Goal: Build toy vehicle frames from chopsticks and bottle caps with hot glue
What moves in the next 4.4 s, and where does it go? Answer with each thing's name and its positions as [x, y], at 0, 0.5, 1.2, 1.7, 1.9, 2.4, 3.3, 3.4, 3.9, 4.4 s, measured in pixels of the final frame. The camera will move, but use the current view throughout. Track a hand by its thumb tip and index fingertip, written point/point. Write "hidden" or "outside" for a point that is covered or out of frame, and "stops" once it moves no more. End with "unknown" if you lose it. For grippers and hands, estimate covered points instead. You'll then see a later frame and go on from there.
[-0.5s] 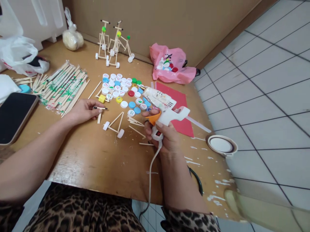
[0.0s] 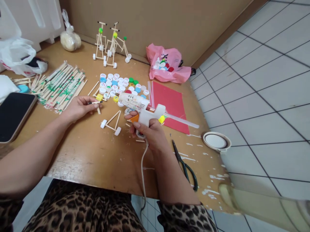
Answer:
white hot glue gun: [142, 110] [145, 110] [141, 114] [140, 115] [140, 115] [138, 115] [131, 119] [130, 120] [127, 121] [127, 122]
left hand: [104, 106]/[99, 105] [103, 105]/[103, 98] [105, 100]/[103, 100] [105, 100]/[103, 102] [105, 99]/[101, 102] [103, 96]/[100, 96] [104, 97]/[99, 98] [103, 99]/[99, 99] [103, 100]/[100, 102] [104, 100]/[101, 103]
right hand: [130, 121]/[128, 116] [134, 121]/[131, 115] [130, 128]/[128, 122] [130, 128]/[127, 122] [129, 128]/[126, 123] [129, 129]/[125, 123] [124, 132]/[121, 127] [123, 133]/[120, 127] [121, 134]/[118, 128] [120, 133]/[118, 131]

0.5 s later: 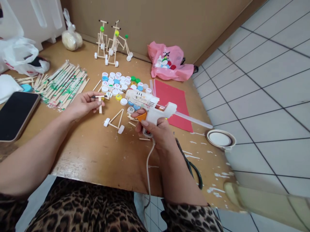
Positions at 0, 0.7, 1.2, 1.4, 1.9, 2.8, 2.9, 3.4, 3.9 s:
white hot glue gun: [149, 108] [145, 112] [144, 113] [144, 113] [142, 113] [135, 117] [134, 118] [131, 120] [130, 120]
left hand: [106, 104]/[105, 97] [108, 99]/[105, 99] [108, 98]/[106, 101] [108, 98]/[104, 101] [106, 95]/[103, 95] [107, 96]/[102, 96] [106, 98]/[102, 98] stops
right hand: [138, 119]/[135, 113] [135, 126]/[132, 121] [134, 126]/[130, 120] [134, 126]/[130, 121] [133, 127]/[129, 121] [129, 130]/[124, 125] [127, 131]/[124, 126] [125, 133]/[122, 127] [124, 132]/[122, 129]

